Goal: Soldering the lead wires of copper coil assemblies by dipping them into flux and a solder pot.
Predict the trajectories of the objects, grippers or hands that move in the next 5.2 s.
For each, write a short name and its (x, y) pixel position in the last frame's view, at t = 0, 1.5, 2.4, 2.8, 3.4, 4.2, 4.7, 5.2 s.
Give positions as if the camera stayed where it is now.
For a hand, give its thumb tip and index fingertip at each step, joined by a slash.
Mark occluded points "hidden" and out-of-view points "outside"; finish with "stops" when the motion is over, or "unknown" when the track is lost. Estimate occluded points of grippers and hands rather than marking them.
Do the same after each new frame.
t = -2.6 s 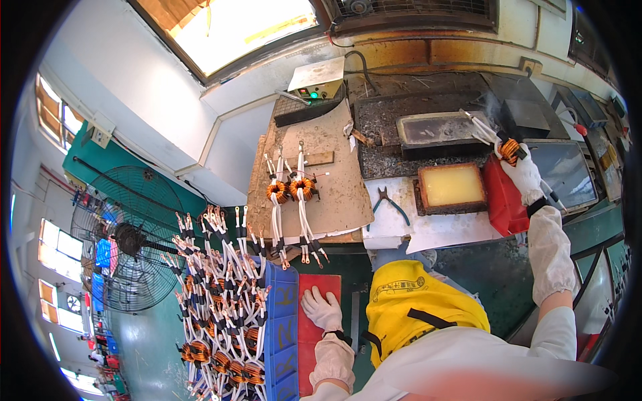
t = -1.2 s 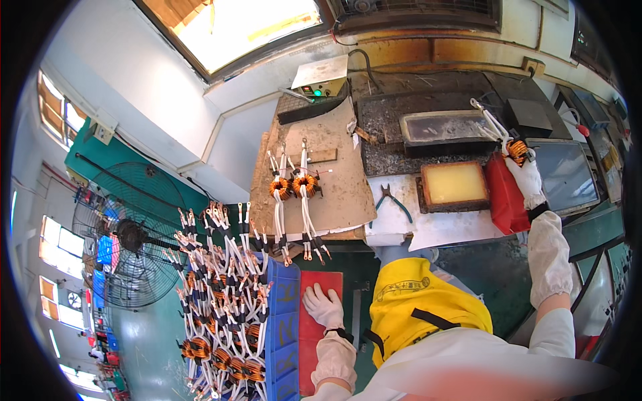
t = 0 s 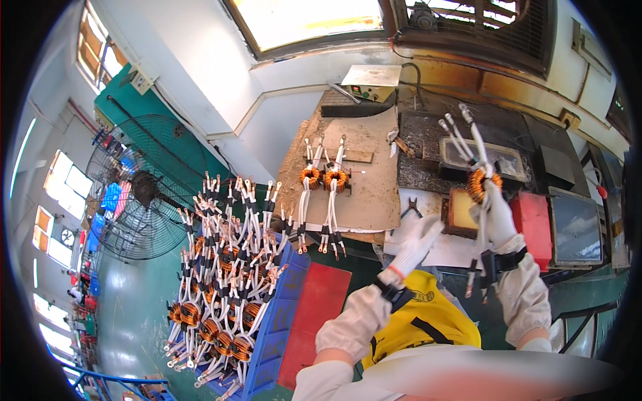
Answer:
copper coil with white leads: (483, 183) (374, 204) (375, 209) (386, 219) (384, 215) (356, 205) (364, 200) (368, 171)
left hand: (434, 229)/(433, 222) (384, 212)/(361, 205) (387, 218)/(366, 210) (395, 226)/(377, 213) (392, 224)/(372, 210) (358, 206)/(350, 204) (374, 200)/(355, 203) (382, 177)/(357, 173)
right hand: (489, 181)/(484, 192) (393, 190)/(387, 171) (398, 208)/(388, 188) (490, 218)/(488, 197) (538, 225)/(536, 217) (534, 226)/(532, 219) stops

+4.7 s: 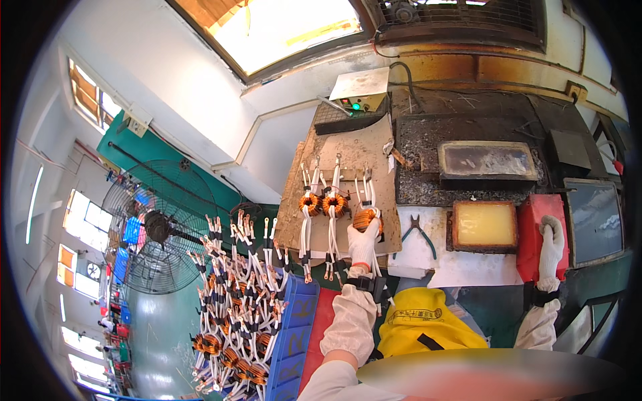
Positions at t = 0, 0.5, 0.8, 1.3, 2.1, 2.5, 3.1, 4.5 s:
copper coil with white leads: (366, 220) (368, 187) (379, 187) (380, 190) (380, 190) (380, 190) (380, 190) hidden
copper coil with white leads: (310, 204) (310, 204) (310, 204) (310, 204) (310, 204) (303, 205) (347, 222) (423, 172)
left hand: (376, 219)/(358, 222) (383, 191)/(358, 190) (391, 197)/(372, 187) (323, 211)/(311, 205) (312, 218)/(308, 220) (311, 220)/(305, 214) (344, 247)/(341, 232) (402, 179)/(401, 170)
right hand: (548, 226)/(545, 218) (548, 227)/(545, 219) (549, 227)/(546, 220) (552, 226)/(549, 218) (556, 228)/(553, 220) (553, 227)/(551, 218) (528, 221)/(526, 210) (445, 212)/(439, 207)

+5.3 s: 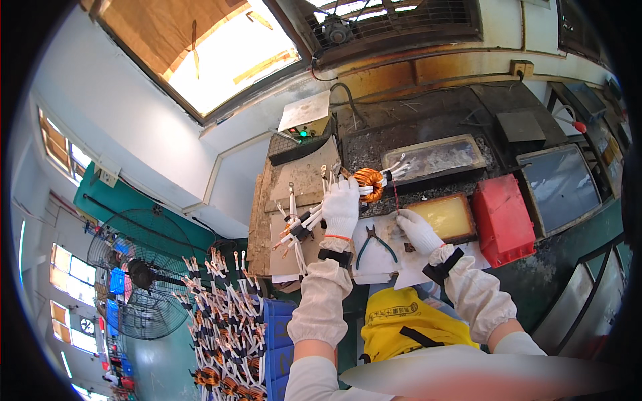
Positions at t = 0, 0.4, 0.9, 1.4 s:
copper coil with white leads: (366, 184) (351, 190) (340, 197) (340, 212)
left hand: (351, 192)/(348, 183) (335, 198)/(333, 190) (320, 208)/(319, 196) (334, 229)/(330, 219)
right hand: (397, 217)/(391, 215) (389, 224)/(382, 220) (381, 228)/(374, 229) (387, 224)/(381, 220)

